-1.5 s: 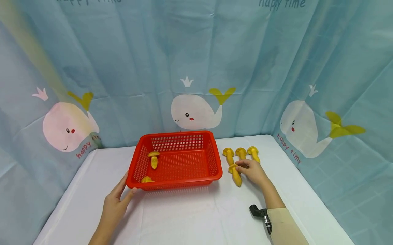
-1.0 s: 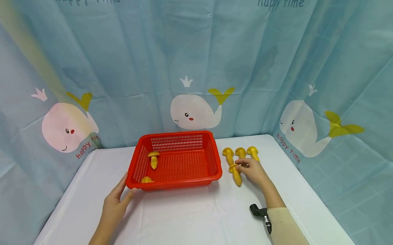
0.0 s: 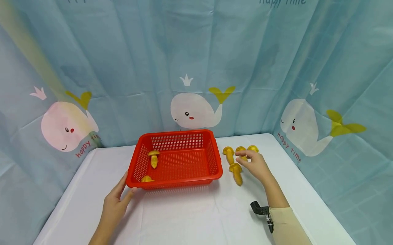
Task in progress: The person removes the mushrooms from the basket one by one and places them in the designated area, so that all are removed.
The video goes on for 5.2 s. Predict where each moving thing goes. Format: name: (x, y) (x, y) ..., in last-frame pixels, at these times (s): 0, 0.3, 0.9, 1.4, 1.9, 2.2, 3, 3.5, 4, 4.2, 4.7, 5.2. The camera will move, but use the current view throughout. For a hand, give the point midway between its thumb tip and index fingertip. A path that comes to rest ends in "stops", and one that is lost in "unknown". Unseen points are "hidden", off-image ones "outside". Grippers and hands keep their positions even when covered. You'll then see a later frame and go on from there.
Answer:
right hand: (233, 158) (232, 156) (220, 154) (201, 150) (182, 152) (173, 153) (147, 161) (138, 164) (136, 168) (137, 171) (138, 176) (138, 179)

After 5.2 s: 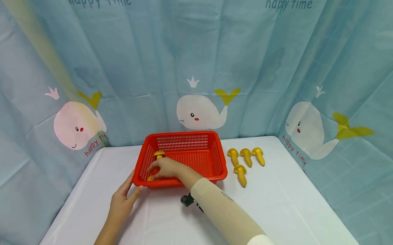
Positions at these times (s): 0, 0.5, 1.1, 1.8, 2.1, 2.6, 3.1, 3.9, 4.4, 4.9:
yellow toy mushroom: (152, 179) (151, 179) (152, 179) (154, 175) (154, 173) (156, 169) (159, 165) (172, 167) (187, 169) (204, 171)
right hand: (144, 178) (145, 180) (146, 180) (143, 171) (143, 167) (146, 160) (151, 155) (166, 156) (183, 158) (200, 161)

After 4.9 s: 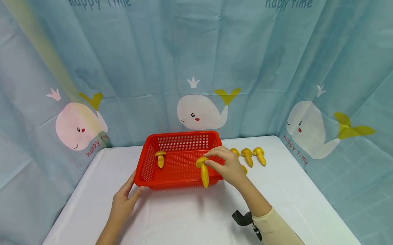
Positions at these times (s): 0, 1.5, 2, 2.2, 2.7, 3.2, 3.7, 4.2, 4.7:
yellow toy mushroom: (204, 171) (236, 171) (244, 167) (248, 165) (255, 165) (258, 168) (257, 173) stops
right hand: (200, 161) (234, 162) (243, 158) (247, 156) (254, 156) (255, 160) (254, 164) stops

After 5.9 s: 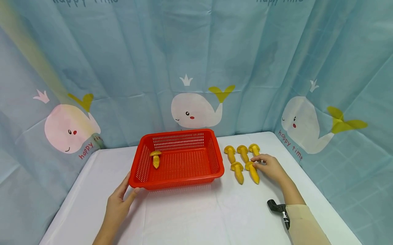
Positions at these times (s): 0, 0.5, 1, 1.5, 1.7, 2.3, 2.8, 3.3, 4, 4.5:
right hand: (250, 163) (251, 161) (253, 153) (244, 151) (238, 154) (220, 159) (198, 147) (172, 135) (149, 130) (146, 141)

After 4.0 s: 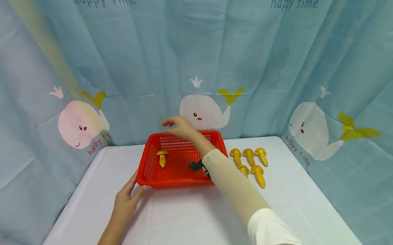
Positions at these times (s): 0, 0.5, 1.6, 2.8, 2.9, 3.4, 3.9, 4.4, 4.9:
yellow toy mushroom: (162, 158) (162, 158) (162, 158) (162, 152) (161, 150) (164, 145) (166, 145) (171, 149) (183, 154)
right hand: (158, 129) (155, 140) (157, 154) (155, 148) (156, 146) (158, 140) (160, 139) (166, 142) (177, 147)

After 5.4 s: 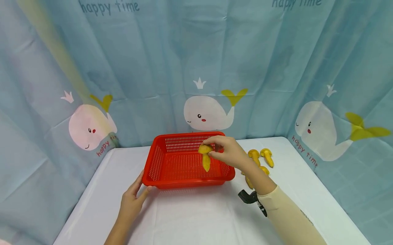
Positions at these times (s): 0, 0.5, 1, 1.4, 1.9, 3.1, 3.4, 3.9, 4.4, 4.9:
yellow toy mushroom: (206, 158) (227, 161) (243, 164) (254, 164) (263, 163) (277, 167) (279, 169) (279, 175) stops
right hand: (202, 150) (225, 153) (243, 157) (253, 157) (262, 155) (276, 161) (276, 164) (275, 169) stops

